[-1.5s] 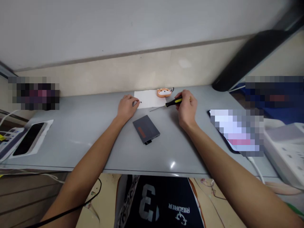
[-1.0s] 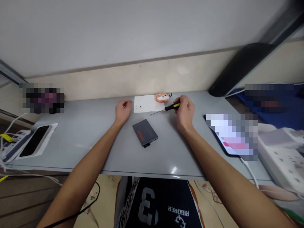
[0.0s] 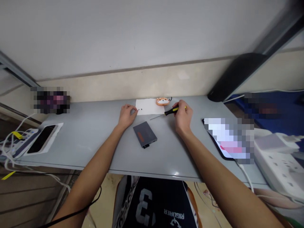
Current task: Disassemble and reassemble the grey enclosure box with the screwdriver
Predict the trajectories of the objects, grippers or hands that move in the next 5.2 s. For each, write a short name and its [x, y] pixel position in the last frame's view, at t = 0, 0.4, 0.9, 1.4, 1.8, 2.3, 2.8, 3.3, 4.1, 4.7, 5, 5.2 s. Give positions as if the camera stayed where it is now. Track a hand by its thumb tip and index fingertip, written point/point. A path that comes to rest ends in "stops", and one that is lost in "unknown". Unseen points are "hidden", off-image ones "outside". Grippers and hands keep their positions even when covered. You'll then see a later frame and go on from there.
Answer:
black and yellow screwdriver: [170, 111] [170, 111] [182, 108] [190, 112] [182, 117] [186, 117] [179, 121] [159, 123] [171, 118] [169, 120] [169, 120] [173, 119]
grey enclosure cover with orange lettering: [145, 134] [145, 134] [146, 134] [156, 135] [153, 127] [155, 125] [156, 125] [155, 125] [165, 123] [165, 123] [166, 123] [171, 124]
enclosure base with green circuit board: [146, 137] [146, 137] [147, 137] [156, 138] [153, 131] [156, 129] [157, 128] [155, 128] [150, 125] stops
left hand: [137, 111]/[137, 111] [137, 111]/[139, 110] [141, 133]/[148, 121] [156, 138]/[161, 129] [152, 138]/[155, 120] [156, 136]/[155, 121] [156, 135]/[156, 120] [157, 139]/[157, 120] [151, 135]/[154, 119] [151, 130]/[153, 116] [150, 129]/[153, 117] [148, 126]/[151, 118]
right hand: [180, 102]/[174, 108] [180, 102]/[173, 108] [196, 98]/[187, 104] [203, 96]/[194, 106] [190, 103]/[186, 113] [194, 100]/[189, 112] [189, 104]/[183, 117] [168, 111]/[163, 122] [184, 102]/[176, 114] [182, 106]/[175, 118] [181, 105]/[175, 118] [187, 103]/[179, 116]

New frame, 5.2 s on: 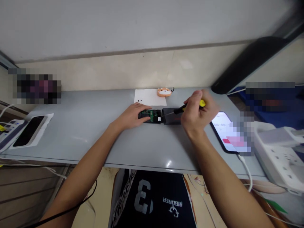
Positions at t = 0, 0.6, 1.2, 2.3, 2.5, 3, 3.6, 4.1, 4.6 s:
black and yellow screwdriver: [180, 110] [162, 107] [164, 105] [167, 104] [167, 102] [166, 97] [168, 94] [166, 97] [167, 97]
grey enclosure cover with orange lettering: [175, 116] [170, 117] [169, 114] stops
left hand: [149, 118]/[153, 110] [156, 120]/[158, 110] [156, 122]/[157, 111] [154, 121]/[157, 112] [154, 122]/[155, 115] stops
right hand: [199, 91]/[186, 107] [164, 88]/[170, 103] [172, 89]/[168, 103] [176, 86]/[171, 101] [174, 83]/[170, 97] [175, 78]/[170, 88] [186, 73]/[169, 84] [177, 78]/[170, 86] [180, 76]/[170, 89]

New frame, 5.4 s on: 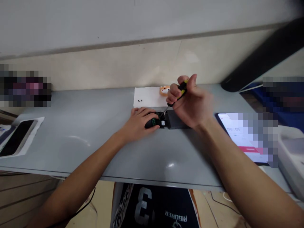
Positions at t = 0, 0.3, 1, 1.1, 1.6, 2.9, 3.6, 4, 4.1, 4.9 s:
black and yellow screwdriver: [175, 99] [173, 98] [170, 99] [168, 99] [158, 95] [163, 97] stops
enclosure base with green circuit board: [154, 121] [155, 121] [153, 121] [152, 121] [147, 119] [149, 121] stops
left hand: [158, 126]/[159, 120] [158, 126]/[158, 120] [155, 126]/[156, 122] [154, 126]/[155, 122] [148, 124]/[151, 119] [150, 127]/[154, 121] stops
right hand: [193, 71]/[182, 87] [191, 71]/[179, 87] [185, 75]/[175, 86] [186, 74]/[174, 86] [161, 77]/[163, 88] [179, 68]/[166, 89] [187, 65]/[167, 85] [184, 65]/[170, 85] [187, 63]/[170, 84] [187, 65]/[170, 83]

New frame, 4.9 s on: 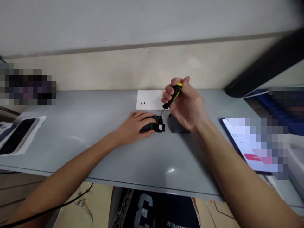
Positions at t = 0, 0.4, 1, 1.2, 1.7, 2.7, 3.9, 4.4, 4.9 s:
left hand: [153, 131]/[157, 124] [153, 131]/[157, 124] [154, 130]/[157, 124] [153, 130]/[157, 124] [153, 131]/[158, 124] [154, 130]/[156, 123] [153, 129]/[155, 122] [136, 108]/[140, 107] [134, 109]/[139, 109]
right hand: [194, 68]/[176, 86] [195, 69]/[179, 87] [190, 72]/[181, 89] [188, 72]/[180, 88] [188, 72]/[177, 88] [197, 69]/[174, 87] [190, 74]/[174, 85] [207, 66]/[172, 84] [218, 65]/[175, 86]

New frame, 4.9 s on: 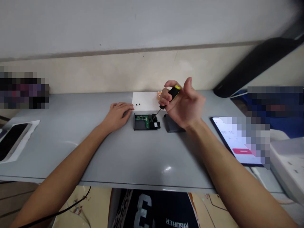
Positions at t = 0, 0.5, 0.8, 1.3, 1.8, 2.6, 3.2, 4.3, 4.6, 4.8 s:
black and yellow screwdriver: [168, 100] [169, 101] [163, 104] [155, 107] [162, 102] [163, 102] stops
left hand: [130, 111]/[135, 110] [128, 111]/[133, 111] [128, 111]/[133, 110] [129, 111]/[135, 110] [151, 128]/[156, 114] [150, 128]/[154, 121] [150, 128]/[153, 124] stops
right hand: [203, 70]/[168, 88] [200, 71]/[176, 97] [175, 78]/[166, 96] [159, 91]/[149, 98] [184, 75]/[164, 94] [180, 75]/[168, 92] [174, 78]/[169, 91] [186, 73]/[168, 88] [175, 77]/[167, 90] [181, 74]/[166, 90]

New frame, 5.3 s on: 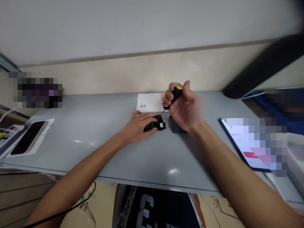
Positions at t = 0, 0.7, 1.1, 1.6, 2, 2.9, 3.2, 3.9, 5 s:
black and yellow screwdriver: [171, 101] [172, 100] [169, 99] [169, 101] [173, 99] [172, 100] [171, 101] [170, 101] [180, 96]
left hand: [156, 128]/[158, 123] [156, 127]/[158, 123] [156, 127]/[157, 123] [156, 128]/[157, 123] [158, 129]/[158, 120] [156, 128]/[158, 119] [156, 128]/[158, 119] [157, 128]/[158, 120] [152, 120]/[153, 123]
right hand: [198, 73]/[174, 91] [195, 74]/[175, 89] [176, 84]/[172, 82] [186, 78]/[174, 89] [204, 74]/[176, 88] [199, 75]/[171, 90] [198, 75]/[169, 90] [197, 77]/[169, 92] [203, 72]/[185, 84]

